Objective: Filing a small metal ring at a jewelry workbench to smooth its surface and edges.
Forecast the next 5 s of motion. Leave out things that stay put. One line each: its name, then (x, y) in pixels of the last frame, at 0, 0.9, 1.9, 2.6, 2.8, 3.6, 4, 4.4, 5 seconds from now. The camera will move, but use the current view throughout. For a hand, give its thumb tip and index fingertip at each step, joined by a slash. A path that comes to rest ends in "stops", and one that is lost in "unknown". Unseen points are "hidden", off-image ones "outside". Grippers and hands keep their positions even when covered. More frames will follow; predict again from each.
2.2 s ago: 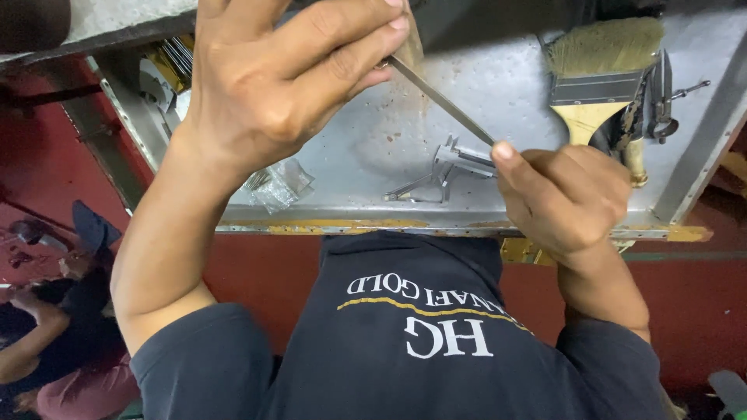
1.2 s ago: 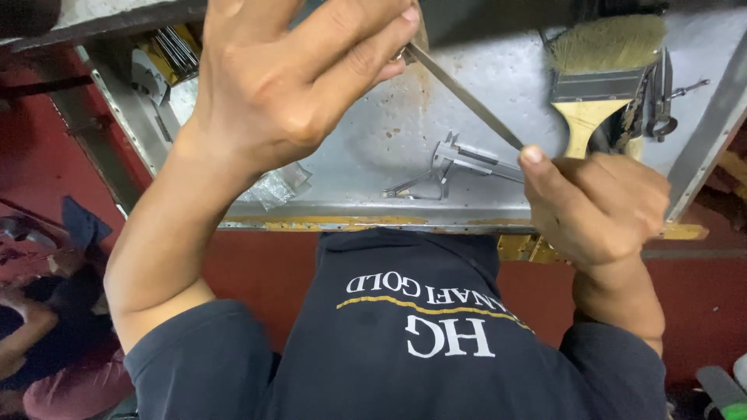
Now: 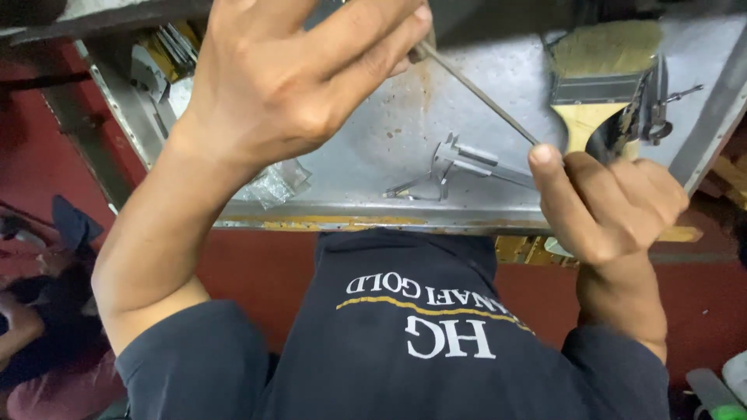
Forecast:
metal hand file: (487, 100) (454, 87) (444, 90) (455, 78) (475, 90) (448, 82) (462, 88) (470, 103) (444, 93)
small metal ring: (417, 51) hidden hidden (394, 50) (398, 50) (396, 49) (395, 49) (396, 53) (389, 52)
left hand: (422, 16)/(406, 15) (430, 53)/(419, 18) (411, 50)/(417, 16) (407, 59)/(421, 10) (408, 53)/(419, 15) (415, 51)/(418, 12) (399, 52)/(414, 13) (407, 42)/(415, 17) (405, 53)/(412, 12)
right hand: (564, 139)/(541, 146) (505, 126)/(502, 119) (489, 122)/(489, 114) (525, 88)/(501, 95) (563, 103)/(524, 120) (496, 109)/(493, 106) (548, 109)/(511, 120) (546, 127)/(529, 142) (479, 131)/(487, 121)

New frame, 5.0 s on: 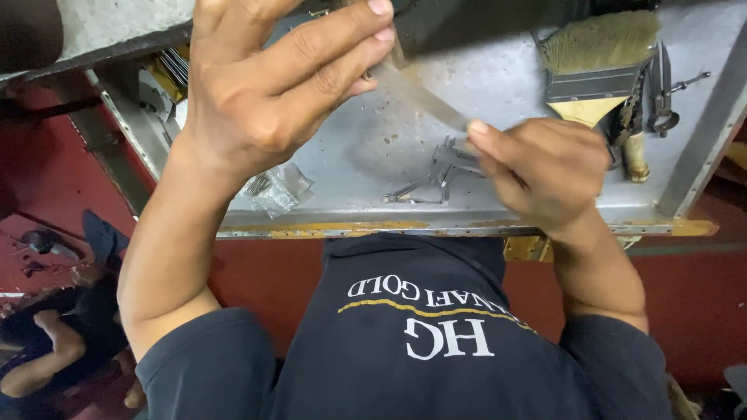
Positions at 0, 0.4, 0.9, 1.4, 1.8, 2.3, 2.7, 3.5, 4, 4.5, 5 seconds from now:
metal hand file: (432, 104) (445, 124) (425, 87) (465, 103) (444, 103) (419, 86) (466, 109) (431, 104) (438, 104) (448, 99) (439, 111)
left hand: (381, 74)/(386, 34) (380, 77)/(386, 37) (384, 65)/(389, 29) (382, 69)/(389, 38) (383, 74)/(392, 32) (389, 52)/(394, 31) (386, 83)/(388, 47) (387, 72)/(390, 44) (390, 73)/(388, 35) (389, 77)/(390, 42) (384, 81)/(386, 42)
right hand: (470, 138)/(476, 130) (503, 177)/(501, 157) (471, 116)/(469, 107) (561, 123)/(528, 141) (493, 134)/(497, 126) (459, 110)/(461, 100) (560, 130)/(527, 143) (471, 147)/(477, 134) (484, 153)/(489, 128) (510, 129)/(500, 129) (478, 157)/(482, 129)

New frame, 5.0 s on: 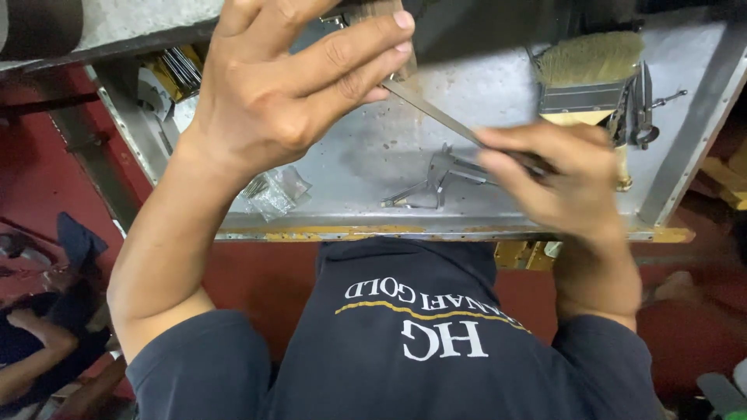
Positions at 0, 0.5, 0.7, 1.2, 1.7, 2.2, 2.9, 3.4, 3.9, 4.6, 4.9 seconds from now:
metal hand file: (441, 117) (446, 103) (431, 92) (437, 96) (453, 105) (452, 98) (464, 97) (430, 99) (450, 94) (424, 92) (443, 122)
left hand: (400, 85)/(402, 48) (410, 71)/(409, 42) (409, 80)/(403, 40) (394, 74)/(396, 37) (397, 76)/(397, 37) (392, 67)/(392, 39) (394, 62)/(389, 35) (392, 68)/(393, 36) (393, 70)/(395, 34) (398, 78)/(400, 46) (397, 71)/(397, 40)
right hand: (478, 161)/(481, 136) (491, 140)/(496, 129) (467, 117)/(472, 108) (492, 122)/(484, 121) (516, 127)/(499, 133) (525, 110)/(497, 125) (563, 121)/(520, 128) (468, 137)/(473, 122) (520, 110)/(498, 122) (460, 114)/(463, 108) (483, 173)/(482, 149)

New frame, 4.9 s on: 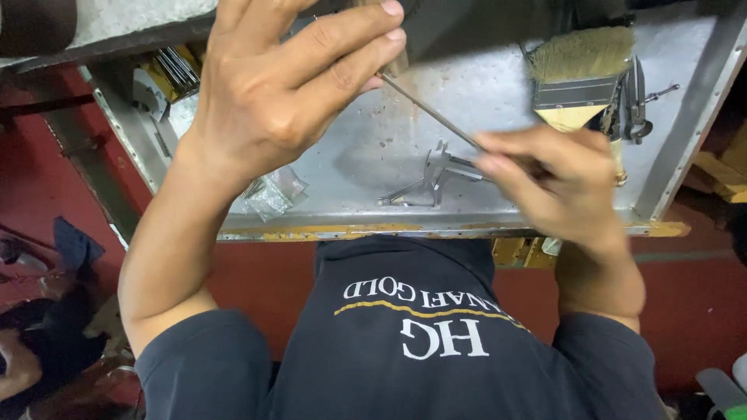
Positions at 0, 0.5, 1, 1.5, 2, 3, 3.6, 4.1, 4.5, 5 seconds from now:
metal hand file: (440, 118) (426, 97) (442, 122) (421, 93) (439, 121) (429, 113) (452, 107) (424, 95) (437, 121) (423, 91)
left hand: (393, 65)/(394, 34) (385, 70)/(390, 34) (389, 70)/(387, 35) (388, 65)/(389, 32) (388, 65)/(385, 33) (384, 80)/(385, 33) (377, 78)/(380, 36) (374, 65)/(379, 34) (377, 86)/(379, 36) (372, 74)/(380, 30)
right hand: (481, 168)/(479, 144) (459, 132)/(467, 116) (492, 171)/(491, 147) (455, 136)/(462, 118) (494, 172)/(490, 147) (474, 159)/(477, 144) (526, 139)/(504, 146) (473, 129)/(469, 127) (488, 174)/(495, 157) (468, 124)/(468, 117)

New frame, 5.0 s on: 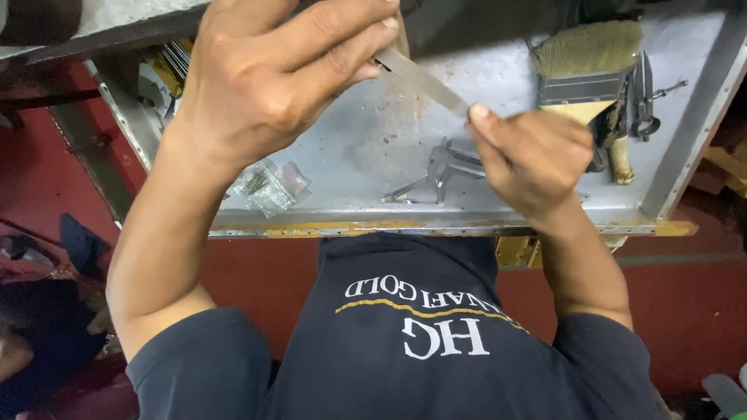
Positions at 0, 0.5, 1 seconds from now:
metal hand file: (430, 85) (443, 92) (444, 117)
right hand: (474, 119)/(475, 112) (508, 119)/(497, 130) (497, 173)/(496, 144)

